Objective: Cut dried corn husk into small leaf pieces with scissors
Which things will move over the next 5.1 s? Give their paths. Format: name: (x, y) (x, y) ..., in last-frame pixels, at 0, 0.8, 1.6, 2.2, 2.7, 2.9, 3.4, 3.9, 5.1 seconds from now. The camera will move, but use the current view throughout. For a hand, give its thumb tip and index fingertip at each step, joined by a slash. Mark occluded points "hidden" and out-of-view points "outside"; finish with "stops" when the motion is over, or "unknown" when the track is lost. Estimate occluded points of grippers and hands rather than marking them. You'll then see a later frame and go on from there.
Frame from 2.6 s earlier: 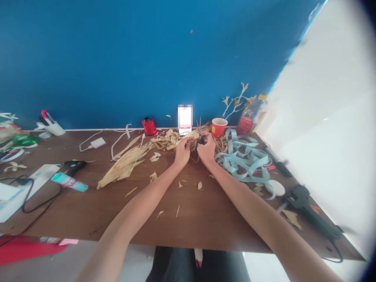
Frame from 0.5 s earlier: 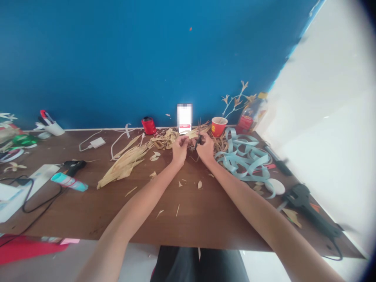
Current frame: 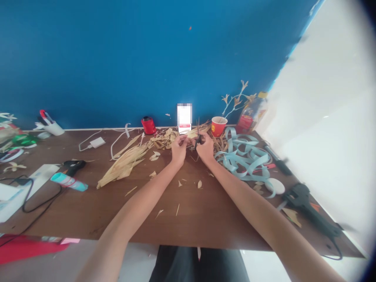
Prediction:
piece of dried corn husk: (190, 135) (190, 134) (187, 137) (187, 138) (185, 138) (186, 138) (184, 139) stops
left hand: (188, 138)/(187, 136) (191, 141)/(189, 137) (193, 140)/(196, 139) (195, 139)/(198, 147) (193, 140)/(196, 148) (193, 140)/(196, 147) (190, 142)/(193, 148) (189, 146)/(193, 150) (188, 146)/(192, 150)

